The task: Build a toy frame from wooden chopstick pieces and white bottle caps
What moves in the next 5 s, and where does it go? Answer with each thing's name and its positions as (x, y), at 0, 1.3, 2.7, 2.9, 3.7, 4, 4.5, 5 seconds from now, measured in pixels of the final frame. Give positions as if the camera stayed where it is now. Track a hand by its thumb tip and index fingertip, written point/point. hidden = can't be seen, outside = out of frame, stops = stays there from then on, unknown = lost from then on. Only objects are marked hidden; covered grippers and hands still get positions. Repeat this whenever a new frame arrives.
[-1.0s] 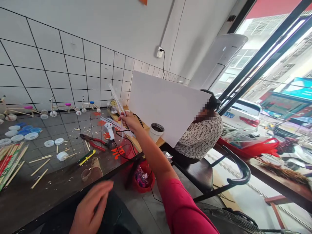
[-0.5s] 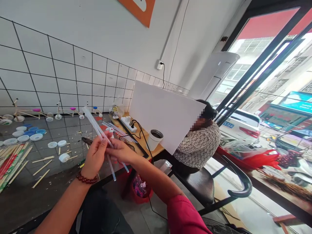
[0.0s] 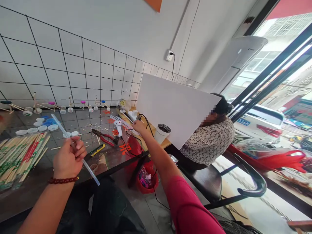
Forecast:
long translucent hot glue stick: (76, 150) hidden (125, 134) (125, 136) (126, 139) (124, 136) (122, 140) (125, 140)
white hot glue gun: (118, 125) (122, 118) (87, 132) (87, 132) (87, 133) (88, 133) (90, 133) (91, 134)
left hand: (70, 136)/(75, 139) (93, 130)/(95, 130) (89, 133)/(90, 133) (89, 134)/(90, 134) (95, 135)/(98, 141) (94, 135)/(99, 145) (97, 136)/(101, 146) (100, 136)/(102, 147)
right hand: (133, 125)/(133, 124) (121, 126)/(125, 127) (110, 131)/(106, 133) (110, 131)/(106, 132) (109, 134)/(113, 136) (110, 133)/(114, 134) (107, 134)/(111, 137) (109, 135)/(112, 138)

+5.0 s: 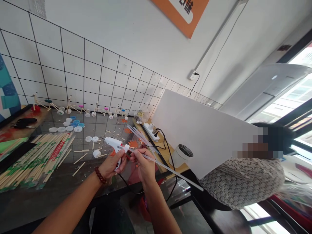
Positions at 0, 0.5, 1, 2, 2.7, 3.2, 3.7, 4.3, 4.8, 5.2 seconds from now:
long translucent hot glue stick: (164, 167) (164, 171) (168, 180) (169, 159) stops
white hot glue gun: (117, 146) (123, 144) (124, 143) (140, 143) stops
white bottle cap assembly with chopstick pieces: (97, 153) (97, 153) (97, 153) (97, 153) (97, 153) (97, 153) (99, 151) (78, 137) (68, 139) (67, 140)
left hand: (124, 149)/(123, 161) (125, 148)/(125, 154) (126, 148)/(125, 156) (101, 139)/(98, 135) (82, 139)/(80, 136) (89, 143)/(87, 138) (102, 150)/(94, 156) (76, 135)/(76, 133) (64, 135)/(68, 132) (59, 136)/(65, 134)
right hand: (134, 150)/(135, 153) (138, 151)/(139, 153) (134, 151)/(135, 154) (140, 154)/(141, 154) (143, 154)/(145, 152) (115, 153)/(111, 150) (122, 145)/(118, 144) (97, 158)/(93, 158) (95, 148)/(92, 149) (119, 137)/(116, 137)

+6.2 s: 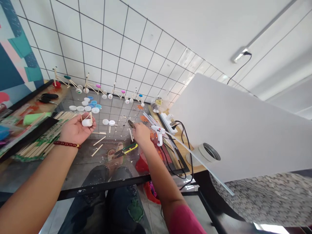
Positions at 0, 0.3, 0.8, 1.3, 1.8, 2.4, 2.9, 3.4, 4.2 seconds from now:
white bottle cap assembly with chopstick pieces: (87, 122) (93, 126) (105, 132) (106, 134) (107, 136) (106, 136) (105, 136) (103, 131) (104, 131)
short wooden chopstick piece: hidden hidden (114, 130) (112, 135) (112, 138) (112, 138) (111, 138) (109, 131) (109, 131)
left hand: (82, 114)/(86, 113) (94, 118)/(97, 117) (110, 126)/(112, 125) (114, 129)/(112, 127) (113, 132)/(114, 127) (114, 130)/(113, 128) (115, 130)/(112, 129) (109, 121)/(105, 124) (110, 123)/(106, 122)
right hand: (133, 129)/(132, 128) (111, 131)/(111, 131) (117, 128)/(118, 129) (113, 132)/(116, 133) (114, 135)/(116, 135) (113, 135)/(117, 135) (111, 136)/(116, 136) (107, 133)/(110, 129) (109, 125)/(110, 128)

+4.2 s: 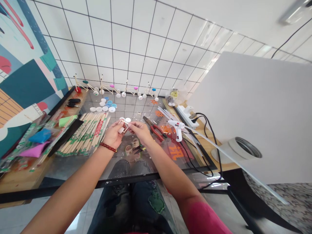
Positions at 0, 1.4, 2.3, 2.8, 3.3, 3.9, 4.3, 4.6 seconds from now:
red-handled pliers: (154, 128) (154, 128) (154, 128) (152, 126) (152, 125) (140, 135) stops
short wooden chopstick piece: (126, 129) (126, 130) (130, 123) (134, 132) (134, 132) (134, 132) hidden hidden
left hand: (127, 121)/(123, 121) (128, 121)/(123, 122) (131, 125)/(125, 120) (133, 126)/(126, 124) (129, 127)/(125, 119) (131, 127)/(124, 122) (131, 128)/(125, 123) (132, 130)/(126, 124)
right hand: (125, 124)/(127, 126) (126, 126)/(127, 126) (133, 122)/(132, 124) (154, 132)/(156, 130) (149, 127)/(152, 134) (146, 141)/(147, 143) (144, 141)/(147, 144) (143, 143)/(146, 145)

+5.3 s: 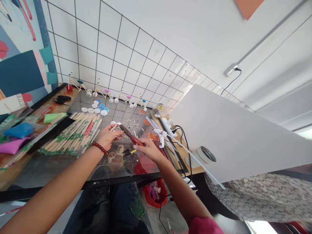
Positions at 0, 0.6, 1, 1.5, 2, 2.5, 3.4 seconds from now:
right hand: (133, 147)/(138, 149) (135, 151)/(136, 150) (139, 152)/(137, 150) (139, 152)/(136, 150) (140, 153)/(137, 141) (138, 155)/(139, 147) (137, 155)/(134, 146)

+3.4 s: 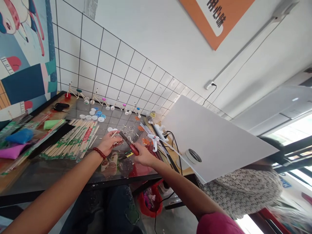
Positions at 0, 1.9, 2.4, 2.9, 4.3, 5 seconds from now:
red-handled pliers: (131, 145) (126, 139) (130, 136) (136, 136) (131, 139) (132, 142)
white bottle cap assembly with chopstick pieces: (115, 136) (114, 128) (120, 124) (115, 131) (121, 137) (115, 134)
left hand: (124, 139)/(118, 132) (135, 139)/(133, 146) (130, 132)/(126, 138) (119, 131)/(117, 129) (129, 140)/(123, 136) (123, 135)/(118, 132)
right hand: (133, 158)/(131, 150) (120, 139)/(121, 144) (126, 143)/(129, 142) (132, 144)/(134, 142) (126, 137)/(128, 139) (136, 143)/(134, 145)

